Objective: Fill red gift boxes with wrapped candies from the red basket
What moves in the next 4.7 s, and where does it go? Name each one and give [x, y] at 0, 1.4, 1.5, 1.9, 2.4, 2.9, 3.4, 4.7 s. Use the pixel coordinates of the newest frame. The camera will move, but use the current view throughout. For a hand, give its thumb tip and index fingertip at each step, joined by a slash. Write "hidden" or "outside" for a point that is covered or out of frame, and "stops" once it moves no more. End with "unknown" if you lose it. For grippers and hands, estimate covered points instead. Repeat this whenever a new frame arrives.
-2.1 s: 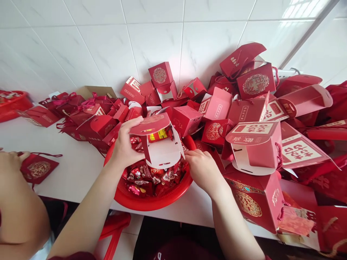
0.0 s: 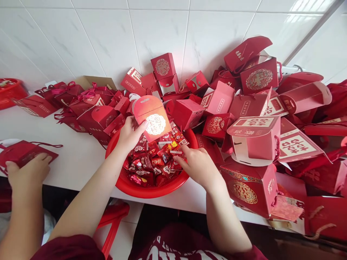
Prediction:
red gift box with gold round emblem: [151, 118] [151, 118] [151, 118] [169, 141] [170, 148] [173, 143] [153, 112] [158, 115]
red polka-dot wrapped candy: hidden hidden hidden [163, 147] [169, 147] [174, 146] hidden hidden
left hand: [147, 122]/[140, 117] [149, 123]/[140, 117] [149, 123]/[139, 116] [161, 157]/[148, 120] [159, 159]/[163, 132] [163, 156]/[161, 125] [155, 130]/[135, 111] [159, 134]/[142, 113]
right hand: [175, 155]/[180, 154] [156, 158]/[162, 169] [163, 154]/[161, 161] [190, 142]/[191, 152] [200, 141]/[195, 149] [202, 144]/[196, 151] [176, 167]/[177, 175] [171, 162]/[167, 168]

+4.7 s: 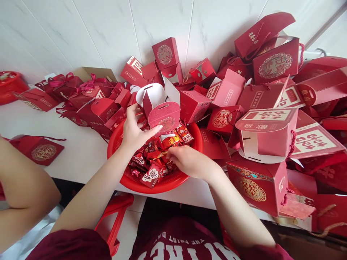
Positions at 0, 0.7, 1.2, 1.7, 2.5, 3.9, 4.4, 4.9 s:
red gift box with gold round emblem: [160, 108] [162, 110] [143, 105] [156, 111] [183, 123] [165, 126] [166, 126] [168, 129]
left hand: [161, 128]/[142, 106] [162, 130]/[143, 106] [142, 113]/[125, 103] unknown
right hand: [173, 157]/[169, 163] [178, 156]/[179, 153] [180, 132]/[174, 124] [190, 141]/[185, 143] [186, 137]/[197, 120] unknown

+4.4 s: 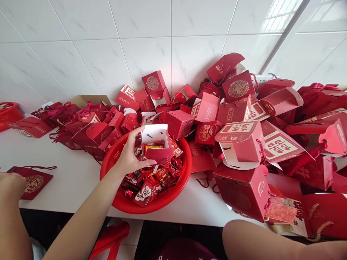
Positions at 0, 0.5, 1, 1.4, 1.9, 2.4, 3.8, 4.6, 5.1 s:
red gift box with gold round emblem: [157, 145] [158, 148] [163, 161] [158, 154] [154, 155] stops
left hand: [156, 164]/[143, 129] [155, 165]/[140, 131] [159, 190]/[158, 149] [157, 182]/[154, 144] [159, 173]/[160, 141] [158, 180]/[146, 143] [156, 178]/[150, 136] [156, 164]/[161, 140] [150, 154]/[162, 144]

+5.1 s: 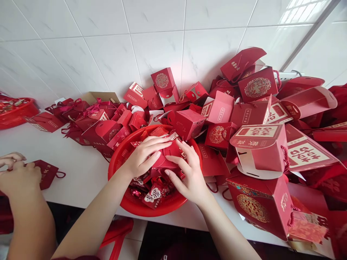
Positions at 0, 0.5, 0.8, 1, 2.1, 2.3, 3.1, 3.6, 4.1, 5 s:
red gift box with gold round emblem: [165, 157] [160, 158] [161, 159] [161, 160] [171, 158] [172, 164] [170, 162] [154, 144] [153, 141] [153, 141]
pink-red gift box with cream label: [137, 118] [137, 118] [137, 118] [137, 118] [137, 118] [137, 118] [137, 118] [137, 118] [138, 111] [139, 104]
left hand: [160, 154]/[172, 144] [162, 157]/[173, 145] [162, 159]/[173, 146] [162, 158]/[174, 145] [165, 164]/[170, 138] [165, 182]/[164, 136] [164, 182]/[156, 151] [149, 165]/[145, 138] [146, 109]/[140, 106] [141, 101]/[139, 102]
right hand: [168, 171]/[167, 157] [163, 172]/[159, 172] [164, 174]/[160, 177] [165, 174]/[160, 176] [184, 157]/[182, 148] [188, 155]/[185, 149] [197, 151]/[192, 148] [192, 155]/[190, 150] [188, 158]/[184, 154] [187, 159]/[181, 161]

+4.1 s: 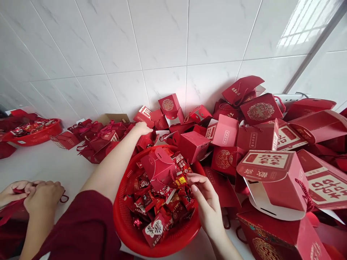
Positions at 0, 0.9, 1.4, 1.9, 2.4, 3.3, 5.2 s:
red gift box with gold round emblem: [159, 168] [159, 168] [159, 168] [159, 168] [166, 162] [146, 123] hidden
pink-red gift box with cream label: [146, 135] [148, 126] [156, 93] [218, 102] stops
pink-red gift box with cream label: [144, 116] [144, 116] [144, 116] [144, 116] [144, 116] [144, 116] [132, 102]
left hand: [154, 130]/[148, 127] [150, 122]/[148, 123] [144, 87]/[143, 89] [202, 89]/[198, 97] [173, 179]/[169, 148] [151, 124]/[143, 113] [139, 95]/[138, 96]
right hand: [194, 186]/[190, 181] [192, 187]/[187, 189] [192, 188]/[186, 192] [192, 187]/[187, 191] [192, 190]/[187, 194] [192, 193]/[187, 196] [191, 194]/[187, 196]

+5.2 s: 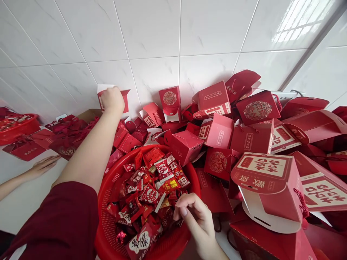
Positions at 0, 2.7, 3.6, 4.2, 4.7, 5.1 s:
pink-red gift box with cream label: [114, 99] [172, 200] [155, 183] [155, 179] [142, 176] [132, 177]
right hand: [182, 207]/[177, 210] [190, 231]/[173, 216] [166, 203]/[151, 194] [174, 202]/[163, 184] [182, 192]/[178, 177] [186, 182]/[177, 177]

